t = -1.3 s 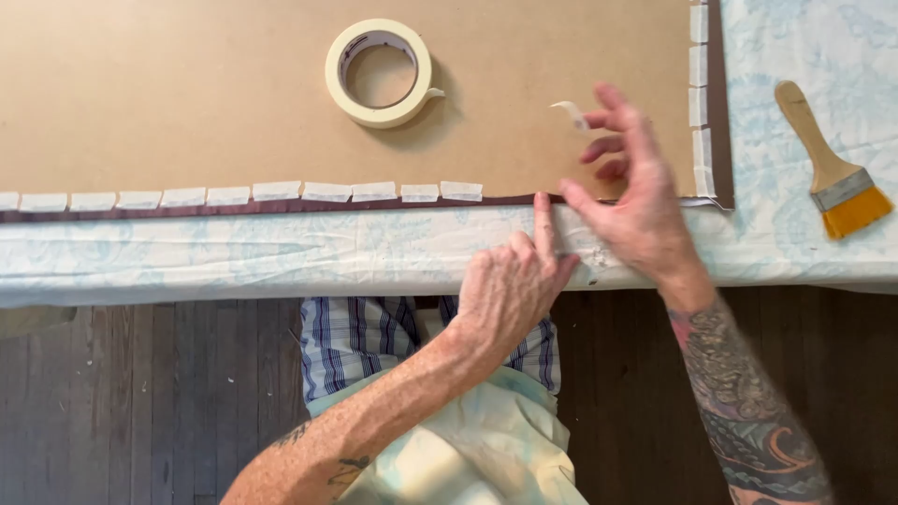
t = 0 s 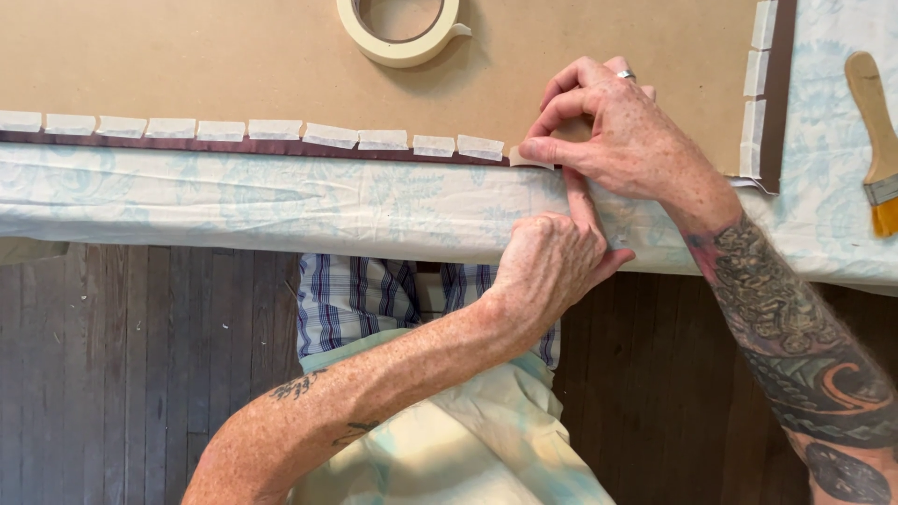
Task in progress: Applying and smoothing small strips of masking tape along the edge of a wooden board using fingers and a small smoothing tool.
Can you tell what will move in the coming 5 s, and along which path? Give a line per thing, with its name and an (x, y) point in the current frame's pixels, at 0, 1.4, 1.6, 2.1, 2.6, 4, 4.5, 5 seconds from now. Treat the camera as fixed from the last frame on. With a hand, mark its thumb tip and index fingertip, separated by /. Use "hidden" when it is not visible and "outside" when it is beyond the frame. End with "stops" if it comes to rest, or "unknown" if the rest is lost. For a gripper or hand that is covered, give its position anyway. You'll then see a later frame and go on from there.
left hand: (631, 252)/(555, 220) (636, 254)/(558, 194) (635, 253)/(559, 225) (638, 255)/(563, 238) (636, 256)/(573, 262) (636, 261)/(565, 170) (635, 264)/(570, 182) (640, 258)/(579, 273)
right hand: (521, 152)/(536, 157) (522, 156)/(533, 151) (520, 156)/(534, 154) (516, 158)/(532, 154) (503, 163)/(536, 155) (555, 160)/(534, 114) (519, 158)/(513, 100) (535, 164)/(536, 148)

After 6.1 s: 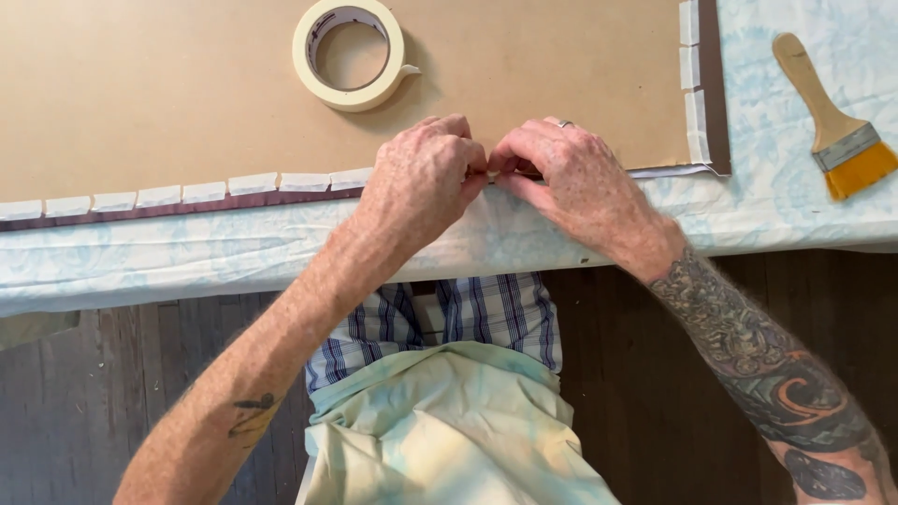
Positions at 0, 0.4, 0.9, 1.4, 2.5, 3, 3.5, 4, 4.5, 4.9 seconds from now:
left hand: (488, 180)/(480, 174) (480, 171)/(470, 174) (484, 167)/(468, 167) (488, 168)/(471, 169) (476, 173)/(468, 144) (472, 178)/(477, 165) (466, 176)/(471, 177) (470, 172)/(454, 185) (471, 174)/(453, 179) (473, 175)/(468, 160)
right hand: (496, 184)/(500, 168) (501, 186)/(516, 170) (496, 176)/(517, 170) (497, 176)/(517, 173) (498, 186)/(516, 169) (498, 184)/(518, 171) (501, 185)/(518, 175) (493, 182)/(519, 173) (488, 177)/(520, 183) (490, 176)/(522, 182)

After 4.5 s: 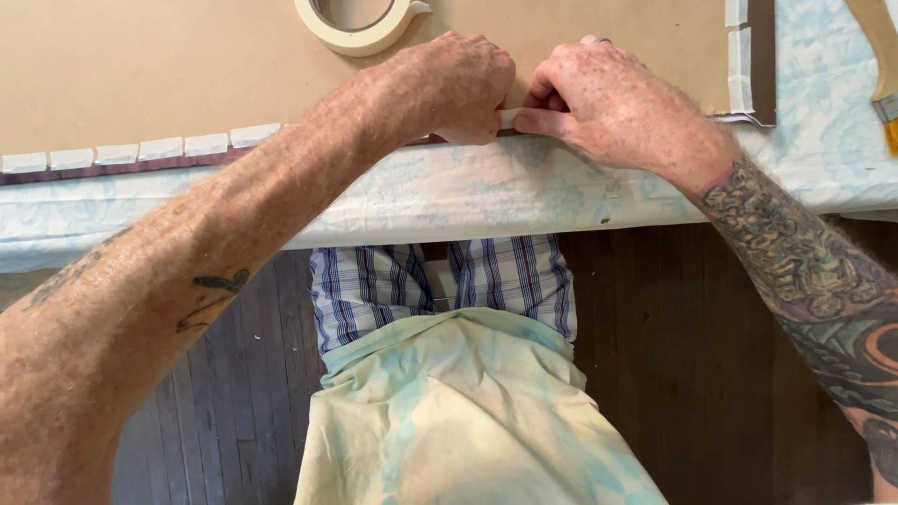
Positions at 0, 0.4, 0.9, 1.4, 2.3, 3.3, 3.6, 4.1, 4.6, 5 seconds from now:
strip of masking tape: (508, 119) (512, 117) (505, 122) (502, 119) (500, 111) (516, 106) (524, 105) (516, 106) stops
left hand: (487, 120)/(467, 127) (489, 122)/(484, 106) (486, 143)/(482, 77) (481, 132)/(456, 96) (486, 179)/(472, 111) (521, 182)/(490, 86) (526, 190)/(497, 102) (529, 172)/(506, 89) (361, 143)/(331, 70) (354, 152)/(321, 93)
right hand: (506, 122)/(541, 131) (508, 122)/(543, 129) (513, 135)/(543, 117) (529, 120)/(550, 106) (514, 118)/(557, 106) (513, 106)/(554, 98) (533, 114)/(562, 93) (571, 73)/(572, 60) (752, 36)/outside (801, 25)/outside

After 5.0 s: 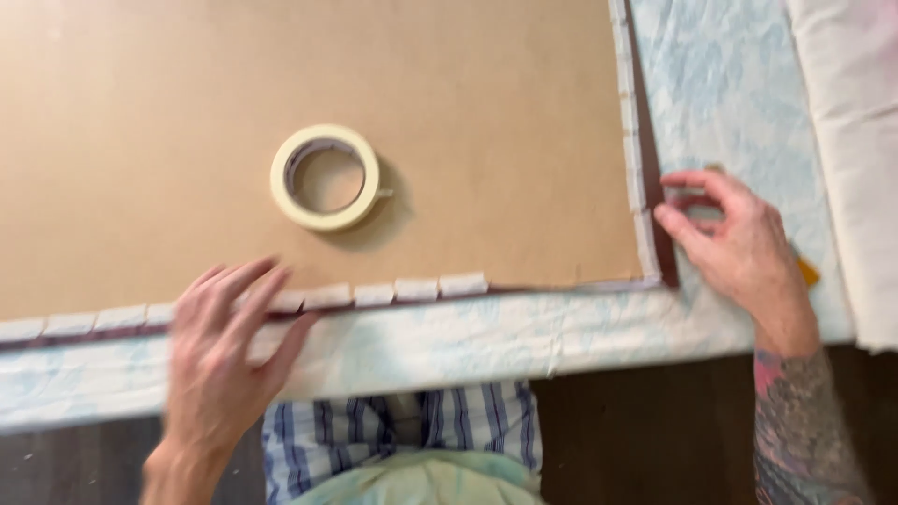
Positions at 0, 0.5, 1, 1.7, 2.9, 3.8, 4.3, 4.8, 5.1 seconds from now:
roll of masking tape: (324, 177) (324, 177) (320, 165) (487, 177) (416, 142) (412, 159) stops
strip of masking tape: hidden hidden hidden (559, 208) (591, 245) (543, 225) (558, 200) (555, 230) (513, 261)
left hand: (315, 317)/(286, 273) (262, 314)/(228, 273) (336, 218)/(339, 183) (522, 219)/(542, 190) (471, 174)/(472, 119) (525, 270)/(519, 270) (528, 271)/(530, 260) (567, 318)/(542, 263) (554, 323)/(540, 273)
right hand: (664, 209)/(664, 184) (672, 245)/(663, 205) (524, 258)/(517, 225) (577, 216)/(578, 181) (583, 265)/(582, 237) (558, 275)/(562, 228) (563, 261)/(589, 176) (550, 258)/(566, 199) (521, 265)/(522, 250)

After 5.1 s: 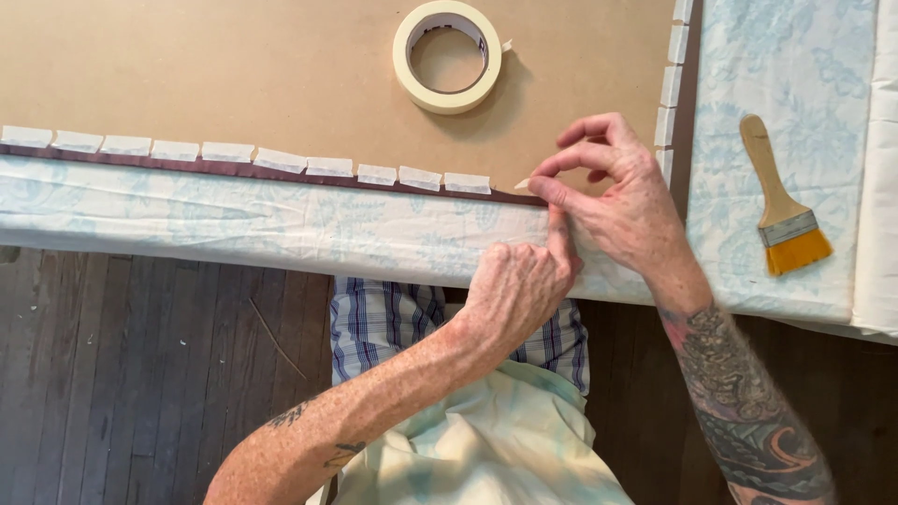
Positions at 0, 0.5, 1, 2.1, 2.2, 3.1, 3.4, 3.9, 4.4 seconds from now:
strip of masking tape: (529, 184) (519, 192) (515, 192) stops
left hand: (554, 263)/(553, 212) (555, 260)/(558, 218) (532, 261)/(551, 204) (535, 259)/(551, 214) (534, 262)/(553, 211) (532, 260)/(544, 238) (534, 262)/(558, 206) stops
right hand: (536, 189)/(541, 174) (517, 190)/(516, 152) (503, 193)/(522, 168) (503, 195)/(523, 173) (504, 194)/(520, 173) (506, 200)/(529, 171) (527, 195)/(529, 167) (531, 197)/(517, 152) (507, 202)/(506, 144)

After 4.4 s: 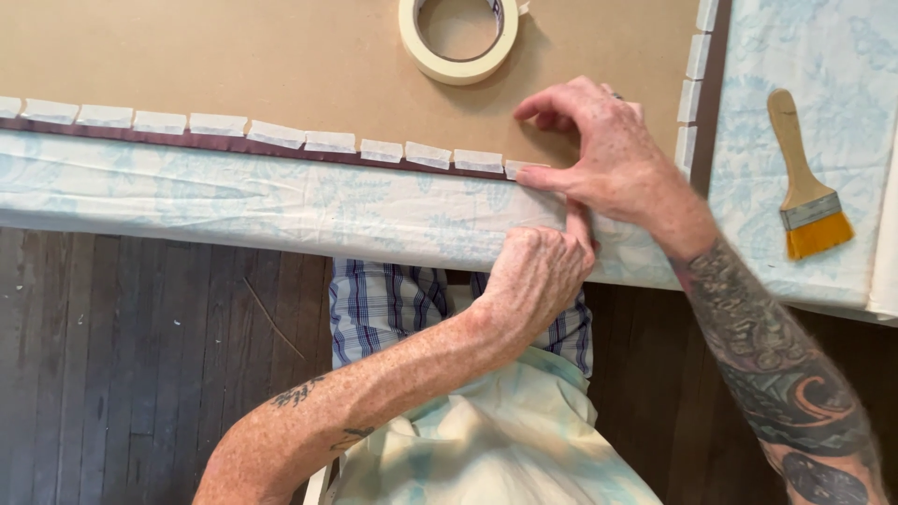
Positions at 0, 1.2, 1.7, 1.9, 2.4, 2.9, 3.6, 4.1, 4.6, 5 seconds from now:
left hand: (545, 246)/(570, 189) (567, 253)/(546, 264) (495, 180)/(501, 174) (505, 172)/(505, 166) (513, 169)/(505, 168) (513, 159)/(477, 169) (510, 165)/(490, 167) (519, 172)/(501, 155) (498, 181)/(490, 148) (507, 186)/(513, 143)
right hand: (520, 182)/(519, 119) (540, 184)/(538, 174) (537, 185)/(534, 167) (534, 185)/(536, 169) (531, 185)/(547, 172) (516, 177)/(546, 187) (518, 177)/(549, 188) (520, 183)/(539, 172) (540, 186)/(559, 166) (536, 187)/(556, 163)

